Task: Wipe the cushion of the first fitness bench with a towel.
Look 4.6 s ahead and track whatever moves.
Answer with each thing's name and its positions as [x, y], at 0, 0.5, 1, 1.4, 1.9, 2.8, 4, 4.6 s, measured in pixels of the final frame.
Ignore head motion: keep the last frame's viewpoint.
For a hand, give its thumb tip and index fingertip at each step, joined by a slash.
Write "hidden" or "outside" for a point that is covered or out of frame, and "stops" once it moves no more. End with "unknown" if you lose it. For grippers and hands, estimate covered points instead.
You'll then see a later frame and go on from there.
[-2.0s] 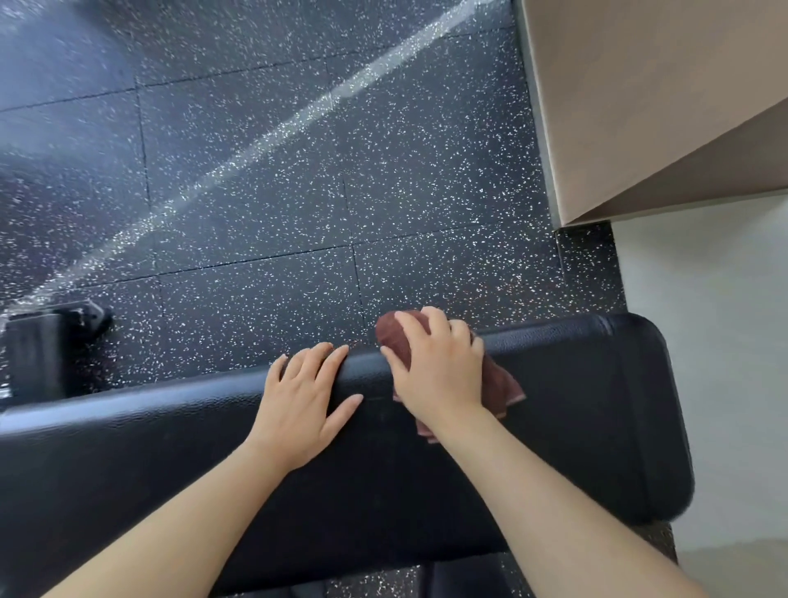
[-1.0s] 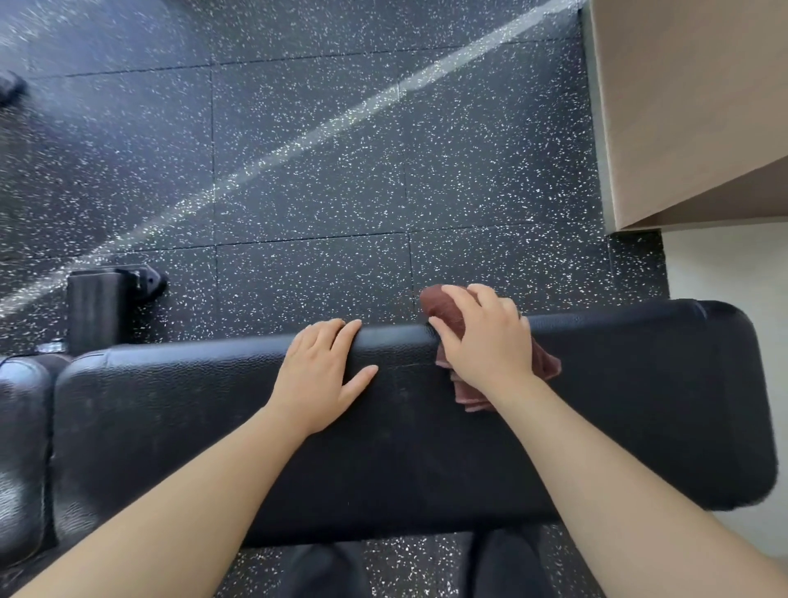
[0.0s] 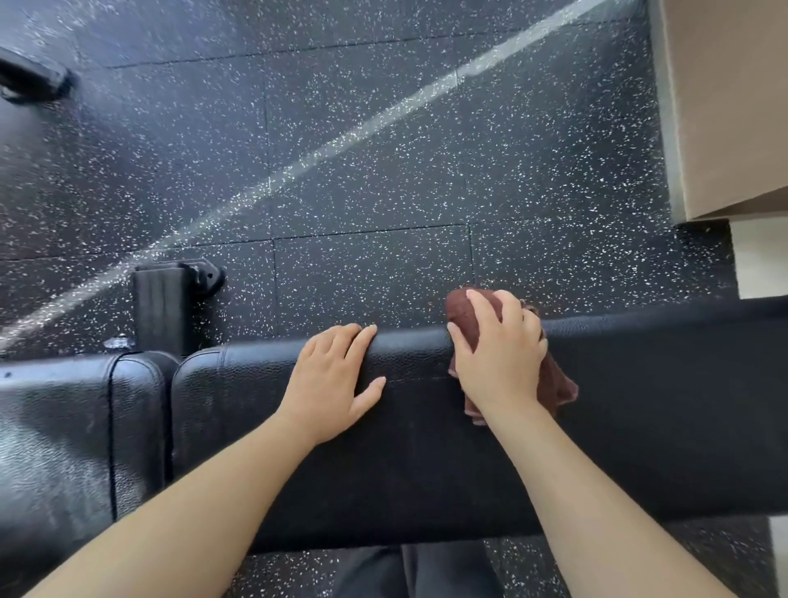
brown towel: [507, 358] [507, 359] [428, 363] [379, 367] [339, 366] [112, 377] [51, 489] [126, 460]
left hand: [381, 375]/[365, 331] [383, 372]/[367, 324] [270, 385]/[271, 334] [271, 385]/[268, 341] [201, 391]/[203, 338] [8, 454]/[24, 408] outside [36, 460]/[35, 403]
right hand: [453, 323]/[471, 292] [457, 338]/[479, 309] [380, 326]/[406, 303] [332, 334]/[351, 310] [293, 326]/[318, 305] [55, 348]/[82, 320] [37, 496]/[26, 454] [99, 475]/[87, 425]

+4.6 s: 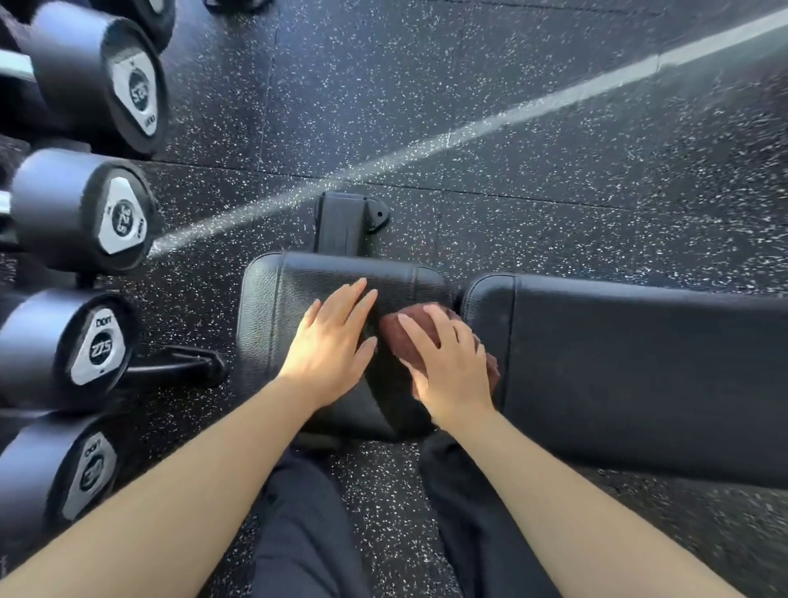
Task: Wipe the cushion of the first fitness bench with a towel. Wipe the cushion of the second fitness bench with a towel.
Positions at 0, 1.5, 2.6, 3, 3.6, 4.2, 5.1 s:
brown towel: [437, 354] hidden hidden hidden hidden outside outside

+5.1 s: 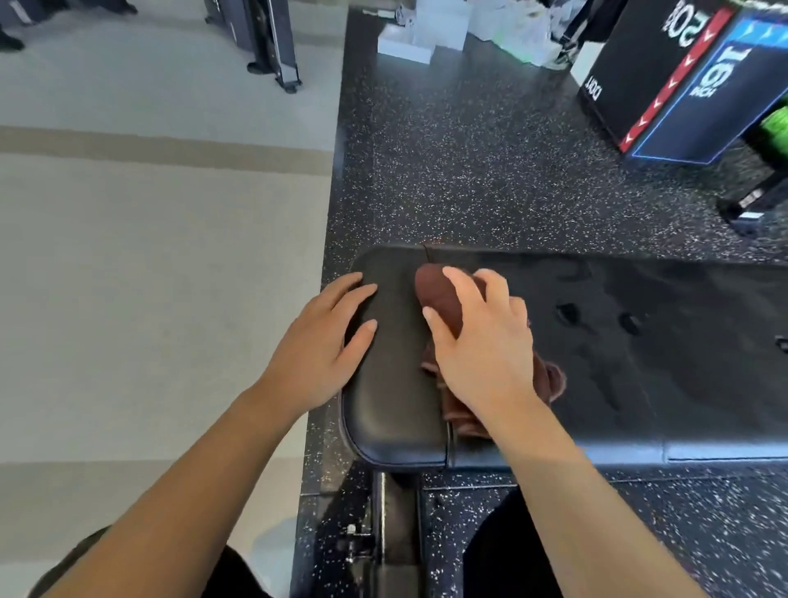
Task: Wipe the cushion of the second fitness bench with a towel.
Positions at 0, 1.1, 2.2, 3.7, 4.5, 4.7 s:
brown towel: [478, 351] [412, 339] [561, 434] [581, 454] [540, 329] [541, 320]
left hand: [373, 321]/[374, 285] [310, 317]/[312, 291] [454, 349]/[457, 318] [452, 350]/[462, 317] [444, 295]/[429, 255] [445, 285]/[427, 248]
right hand: [430, 307]/[448, 267] [358, 302]/[374, 258] [539, 406]/[564, 363] [560, 415]/[593, 376] [501, 278]/[517, 246] [501, 274]/[516, 240]

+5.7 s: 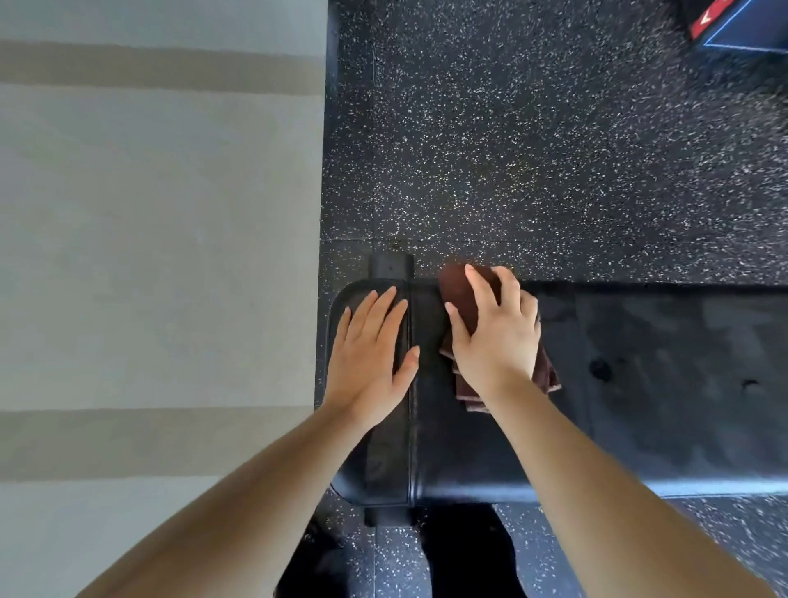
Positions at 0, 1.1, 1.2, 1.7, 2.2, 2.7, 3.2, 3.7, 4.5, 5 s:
brown towel: [492, 339] [549, 303] [553, 307] [567, 314] [618, 424] [619, 446] [620, 415] [668, 496] [685, 503] [661, 482]
left hand: [413, 345]/[400, 301] [463, 294]/[452, 284] [464, 294]/[453, 283] [464, 291]/[452, 282] [522, 340]/[511, 303] [521, 340]/[509, 302] [520, 340]/[510, 302] [554, 396]/[544, 354] [556, 397]/[546, 360] [573, 386]/[566, 348]
right hand: [453, 303]/[471, 269] [505, 264]/[516, 245] [511, 278]/[522, 252] [529, 288]/[546, 256] [577, 400]/[597, 361] [578, 430]/[599, 386] [582, 381]/[601, 343] [632, 487]/[666, 455] [664, 494]/[695, 462] [631, 453]/[653, 415]

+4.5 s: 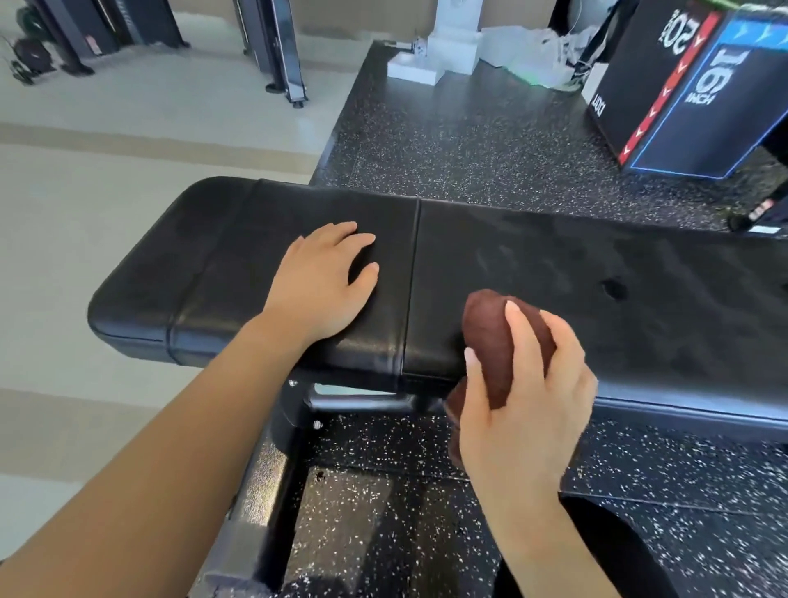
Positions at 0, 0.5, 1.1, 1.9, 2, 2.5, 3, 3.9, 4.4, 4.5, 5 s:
brown towel: [505, 370] [485, 358] [483, 243] [469, 244] [466, 240] [535, 237] [568, 237] [645, 324] [651, 347] [657, 364] [623, 391]
left hand: [371, 261]/[370, 232] [393, 256]/[396, 229] [404, 250]/[402, 219] [396, 213]/[391, 184] [396, 215]/[389, 187] [392, 214]/[387, 190] [458, 217]/[435, 199] [474, 232]/[448, 207] [517, 302]/[497, 268] [516, 301]/[500, 265] [517, 294]/[500, 256]
right hand: [474, 353]/[509, 311] [438, 306]/[464, 265] [450, 198]/[467, 173] [424, 193]/[442, 170] [423, 191]/[440, 169] [504, 196]/[521, 183] [528, 209]/[533, 189] [589, 320]/[591, 276] [594, 326]/[602, 286] [602, 351]/[609, 305] [571, 383]/[602, 333]

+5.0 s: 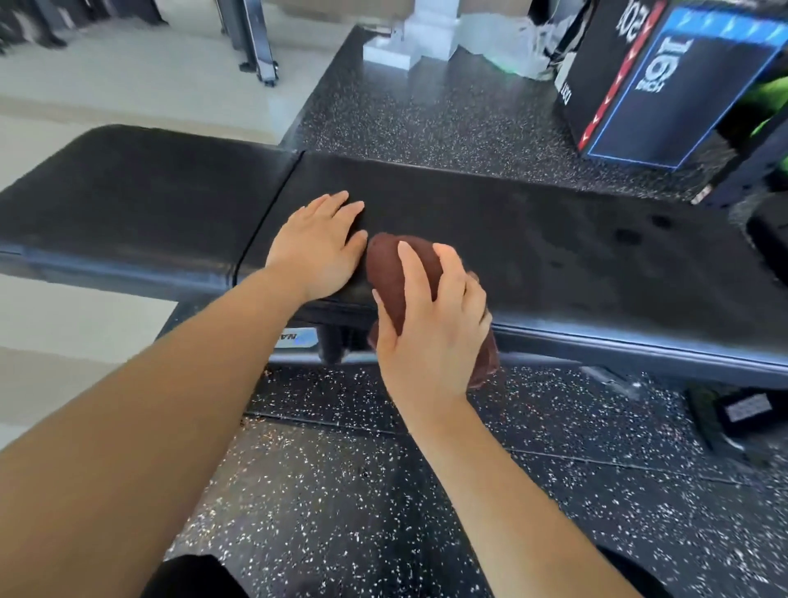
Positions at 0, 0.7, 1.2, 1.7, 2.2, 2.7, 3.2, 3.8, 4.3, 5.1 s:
brown towel: [425, 306] [436, 317] [523, 324] [572, 292] [561, 308] [565, 311] [547, 234] [537, 213] [538, 210] [624, 232]
left hand: [361, 228]/[357, 198] [360, 227]/[359, 197] [367, 228]/[369, 205] [464, 250]/[461, 219] [464, 252]/[463, 219] [462, 255]/[459, 222] [472, 206]/[467, 176] [470, 202]/[466, 171] [462, 180]/[450, 161] [500, 194]/[496, 175]
right hand: [383, 300]/[406, 253] [395, 297]/[416, 251] [488, 294]/[512, 255] [536, 233]/[550, 210] [517, 250]/[531, 222] [515, 262]/[526, 223] [510, 184]/[528, 162] [501, 164]/[514, 147] [509, 160]/[522, 154] [583, 188]/[596, 169]

